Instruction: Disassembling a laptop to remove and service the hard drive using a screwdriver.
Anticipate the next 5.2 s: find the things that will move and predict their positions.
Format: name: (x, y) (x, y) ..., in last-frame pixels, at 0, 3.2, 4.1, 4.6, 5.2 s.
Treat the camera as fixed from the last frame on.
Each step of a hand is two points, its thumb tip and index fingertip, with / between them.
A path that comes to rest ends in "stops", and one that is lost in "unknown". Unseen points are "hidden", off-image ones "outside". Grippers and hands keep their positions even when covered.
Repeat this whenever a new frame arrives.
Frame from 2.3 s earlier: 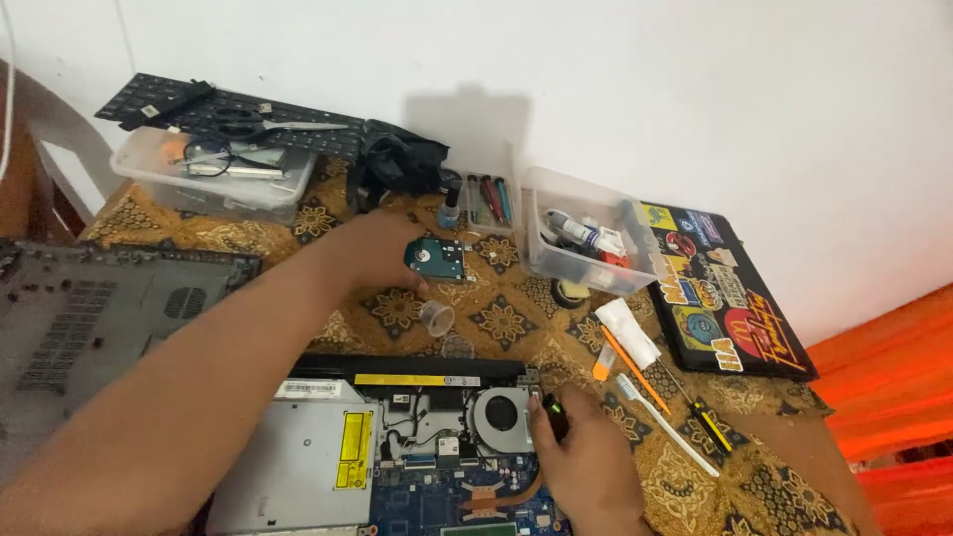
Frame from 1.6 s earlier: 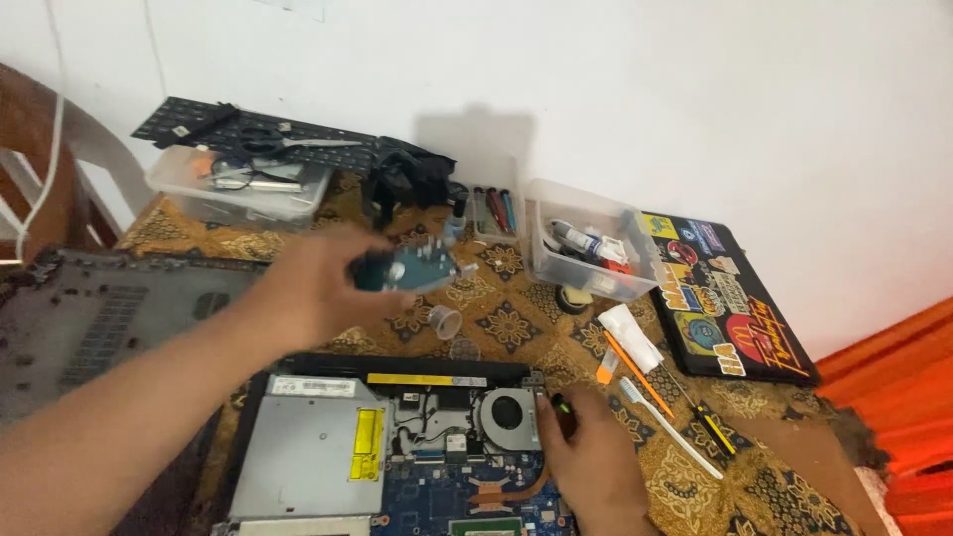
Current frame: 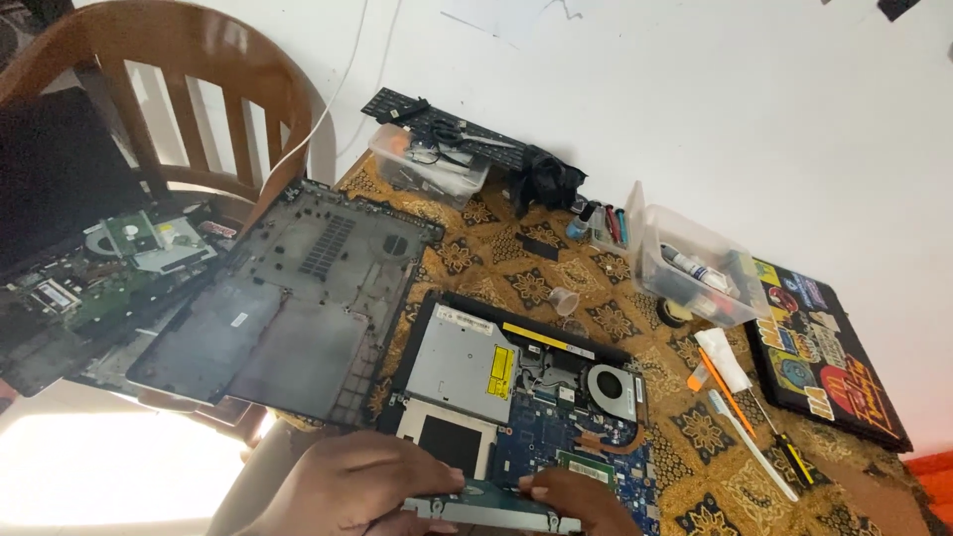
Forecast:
teal hard drive in metal caddy: (488, 508) hidden hidden hidden (427, 496)
green screwdriver: hidden (641, 299) (638, 298) (637, 298) (688, 321)
right hand: outside/(532, 479) (616, 296)/(612, 290) (617, 296)/(613, 291) (617, 299)/(613, 293) (673, 319)/(664, 309)

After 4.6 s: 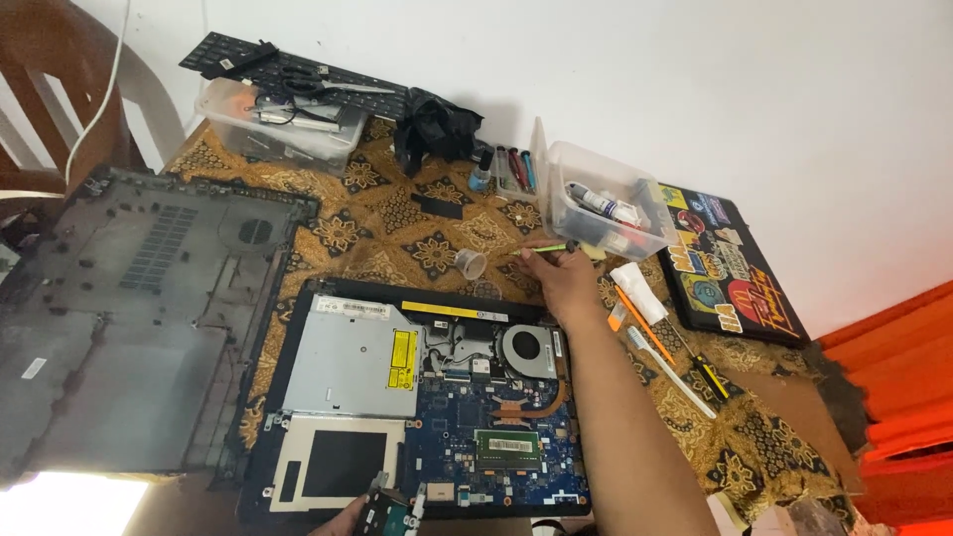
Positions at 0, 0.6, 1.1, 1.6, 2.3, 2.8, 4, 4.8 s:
teal hard drive in metal caddy: hidden (352, 503) (331, 521) (333, 535) outside outside (302, 533) (314, 535)
green screwdriver: (545, 249) (591, 269) (516, 468) (485, 506) (476, 526) (480, 524) (446, 467) (457, 463)
right hand: (525, 254)/(520, 247) (575, 270)/(567, 259) (493, 464)/(479, 447) (452, 506)/(441, 486) outside/(425, 510) outside/(423, 497) (472, 476)/(478, 464) (486, 464)/(471, 450)

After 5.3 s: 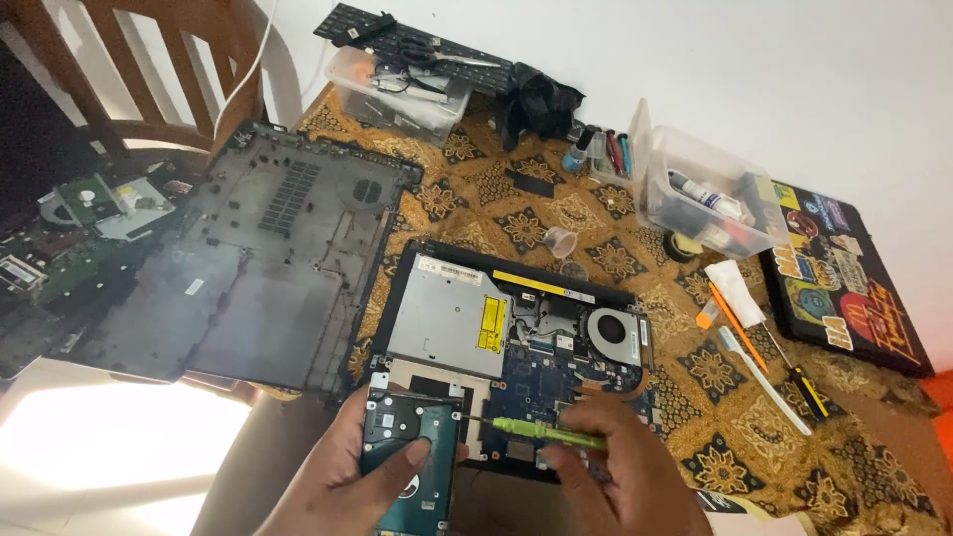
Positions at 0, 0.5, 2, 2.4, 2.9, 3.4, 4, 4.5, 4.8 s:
teal hard drive in metal caddy: (408, 465) (403, 457) (415, 428) (416, 429) (412, 440) (411, 448) (388, 436) (408, 434) (411, 435)
green screwdriver: (545, 433) (527, 424) (646, 249) (627, 304) (543, 447) (515, 449) (519, 465) (524, 477) (519, 477)
left hand: (425, 431)/(423, 380) (420, 419)/(414, 377) (419, 442)/(426, 373) (410, 429)/(441, 415) (440, 453)/(456, 419) (439, 455)/(451, 438) (432, 447)/(426, 458) (450, 480)/(443, 472) (451, 480)/(446, 474)
right hand: (546, 447)/(558, 402) (544, 439)/(536, 405) (652, 255)/(647, 250) (651, 309)/(633, 316) (575, 435)/(547, 426) (536, 438)/(521, 452) (544, 467)/(522, 434) (559, 493)/(555, 445) (554, 500)/(546, 453)

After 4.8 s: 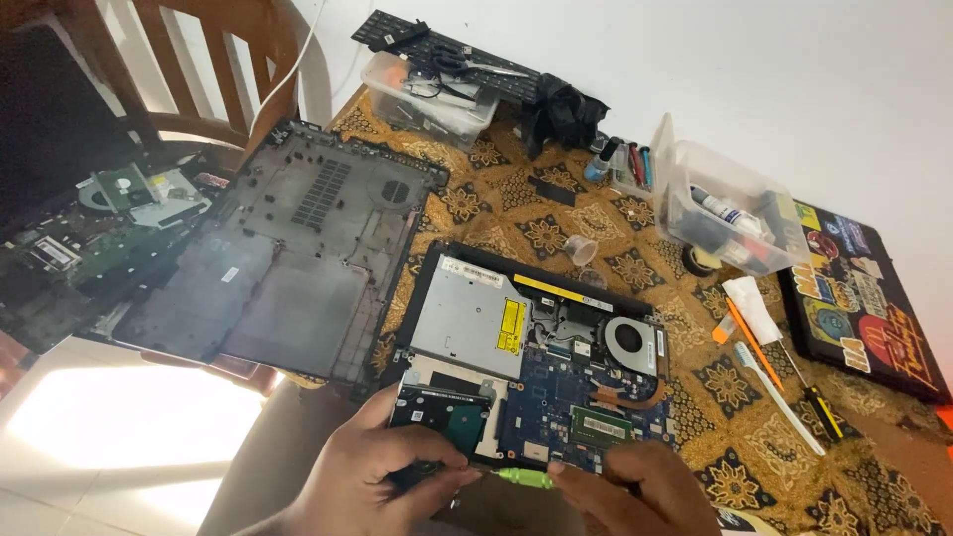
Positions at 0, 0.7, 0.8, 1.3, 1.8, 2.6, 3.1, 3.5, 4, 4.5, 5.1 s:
teal hard drive in metal caddy: (436, 429) (438, 435) (439, 435) (439, 437) (437, 437) (433, 433) (433, 435) (436, 436) (432, 440) (418, 430) (411, 427)
green screwdriver: (536, 478) (527, 480) (527, 480) (529, 482) (530, 480) (539, 449) (538, 452) (536, 451) (533, 455) (542, 436) (551, 435)
left hand: (473, 474)/(468, 469) (467, 470)/(474, 467) (466, 471)/(472, 470) (473, 475)/(469, 475) (473, 473)/(462, 484) (475, 480)/(468, 453) (471, 472)/(473, 451) (469, 468)/(472, 459) (475, 480)/(471, 455) (426, 418)/(452, 417) (412, 409)/(441, 413)
right hand: (570, 503)/(564, 456) (550, 506)/(545, 456) (546, 501)/(547, 454) (546, 518)/(547, 458) (549, 513)/(547, 461) (565, 442)/(542, 430) (561, 441)/(541, 433) (561, 440)/(537, 433) (557, 442)/(531, 440) (568, 439)/(549, 420) (574, 434)/(555, 423)

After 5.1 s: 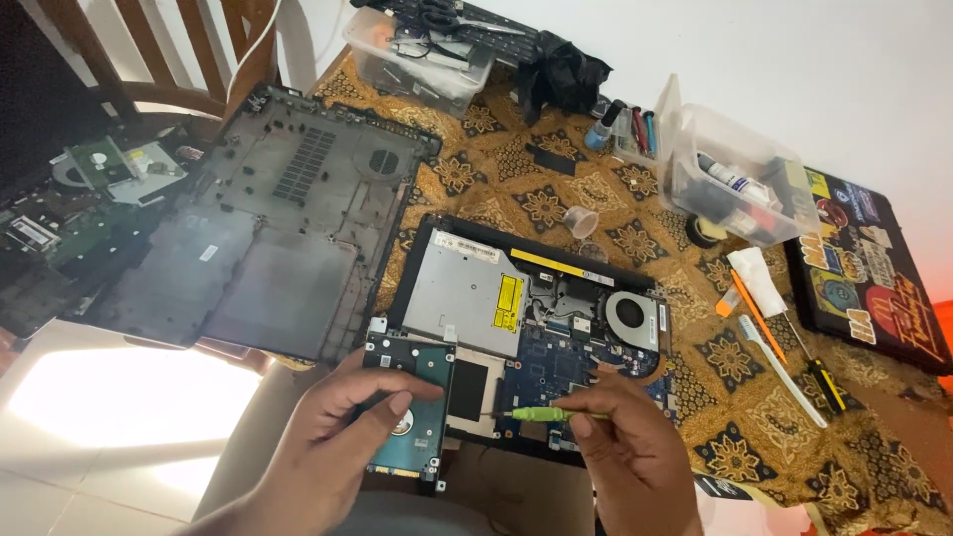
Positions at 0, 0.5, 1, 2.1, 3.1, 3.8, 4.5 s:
teal hard drive in metal caddy: (405, 408) (408, 405) (409, 406) (389, 384) (310, 323) (371, 283) (412, 317)
green screwdriver: (551, 414) (553, 416) (552, 418) (615, 404) (610, 383) (656, 326) (710, 188)
left hand: (406, 389)/(436, 393) (406, 387)/(438, 392) (410, 387)/(441, 392) (386, 370)/(416, 373) (306, 319)/(339, 301) (361, 272)/(393, 271) (419, 327)/(435, 312)
right hand: (576, 413)/(555, 401) (579, 414)/(556, 404) (583, 418)/(559, 400) (649, 410)/(630, 392) (638, 382)/(628, 372) (673, 324)/(667, 321) (732, 178)/(722, 182)

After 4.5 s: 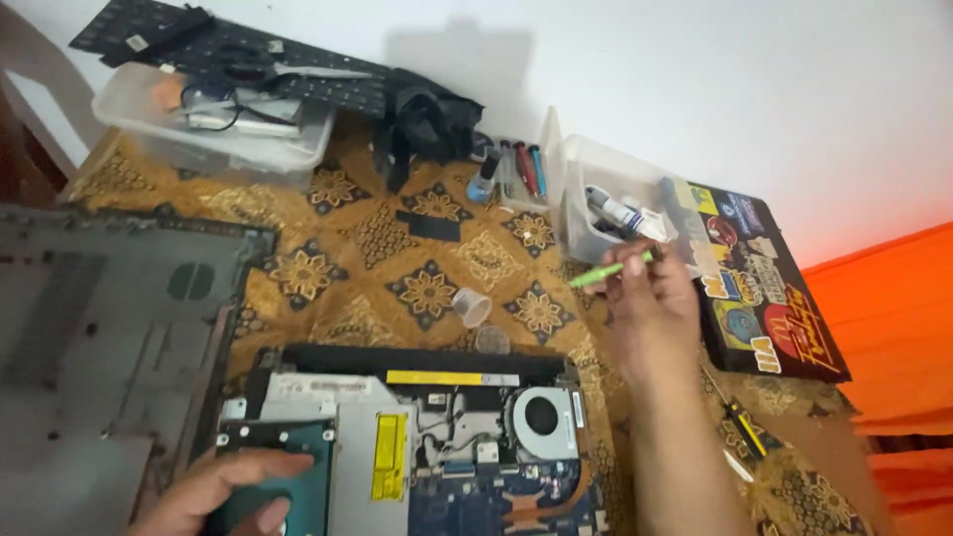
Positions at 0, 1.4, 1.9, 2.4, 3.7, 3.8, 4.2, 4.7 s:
teal hard drive in metal caddy: (274, 484) (262, 474) (238, 471) (289, 512) outside stops
green screwdriver: (608, 271) (548, 294) (554, 286) (581, 287) hidden hidden outside outside
left hand: (285, 497)/(309, 461) (245, 433)/(205, 425) (237, 432)/(279, 407) (248, 469)/(328, 393) outside outside outside/(392, 535) outside
right hand: (629, 258)/(619, 265) (539, 304)/(540, 281) (543, 294)/(539, 293) (551, 304)/(551, 289) outside outside outside outside

